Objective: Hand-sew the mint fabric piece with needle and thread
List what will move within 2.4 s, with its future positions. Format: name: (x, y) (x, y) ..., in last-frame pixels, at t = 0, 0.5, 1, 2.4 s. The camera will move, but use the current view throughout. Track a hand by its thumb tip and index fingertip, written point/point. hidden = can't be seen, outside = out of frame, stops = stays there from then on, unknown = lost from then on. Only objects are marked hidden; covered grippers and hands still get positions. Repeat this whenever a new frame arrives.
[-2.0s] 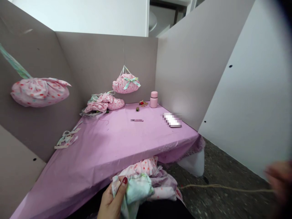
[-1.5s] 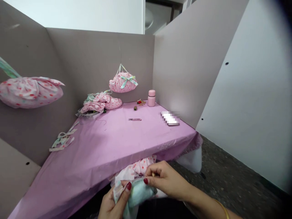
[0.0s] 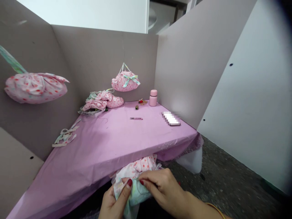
mint fabric piece: (136, 193) (138, 194) (139, 197) (143, 202)
sewing needle with thread: (137, 180) (137, 181) (139, 182) (142, 185)
left hand: (134, 181)/(136, 181) (135, 183)/(138, 183) (138, 186)/(140, 188) (138, 188)/(139, 191)
right hand: (143, 181)/(137, 187) (144, 183)/(135, 186) (143, 183)/(140, 189) (143, 188)/(142, 195)

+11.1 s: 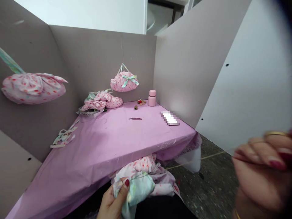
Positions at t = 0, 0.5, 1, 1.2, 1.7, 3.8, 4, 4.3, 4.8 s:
mint fabric piece: (138, 189) (138, 187) (138, 194) (138, 194) (135, 193) (138, 200) (139, 200) (140, 202) (142, 204)
sewing needle with thread: hidden hidden (139, 176) (139, 176) (139, 189) (138, 186) (139, 186) (140, 187) (141, 189)

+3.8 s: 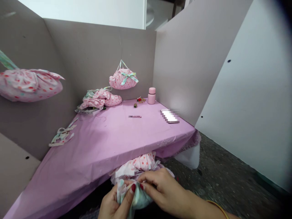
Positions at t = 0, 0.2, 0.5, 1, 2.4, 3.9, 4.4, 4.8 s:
mint fabric piece: (138, 197) (139, 197) (140, 199) (142, 202) (137, 205) (137, 188) (133, 196) (134, 196)
sewing needle with thread: (138, 183) (139, 183) (140, 185) (141, 187) (132, 190) (186, 168) (135, 185) (135, 184)
right hand: (142, 185)/(135, 189) (142, 185)/(140, 189) (143, 187)/(140, 192) (144, 191)/(139, 196) (137, 186)/(132, 186) (184, 162)/(179, 164) (140, 185)/(130, 191) (142, 186)/(129, 187)

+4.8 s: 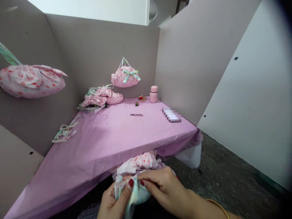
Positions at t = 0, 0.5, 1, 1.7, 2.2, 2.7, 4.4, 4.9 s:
mint fabric piece: (137, 193) (138, 195) (140, 196) (143, 198) (144, 200) (145, 201) (137, 183) (138, 186)
sewing needle with thread: (138, 181) (138, 181) (139, 182) (142, 184) (143, 186) (143, 186) hidden (145, 175)
right hand: (144, 183)/(131, 184) (144, 182)/(136, 185) (143, 185)/(137, 188) (142, 186)/(140, 191) (145, 191)/(142, 194) (144, 188)/(144, 192) unknown

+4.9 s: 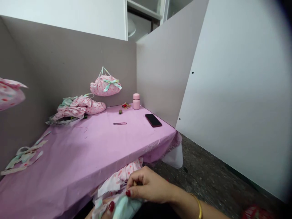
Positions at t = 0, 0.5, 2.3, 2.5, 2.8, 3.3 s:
mint fabric piece: (118, 205) (119, 208) (121, 215) (121, 214) (122, 216) (123, 218)
sewing needle with thread: (125, 191) (125, 191) (121, 199) (122, 200) stops
right hand: (124, 195)/(128, 195) (128, 189)/(125, 201) (126, 200)/(119, 204) (126, 201)/(122, 207) (124, 205)/(122, 210) (123, 206)/(121, 212)

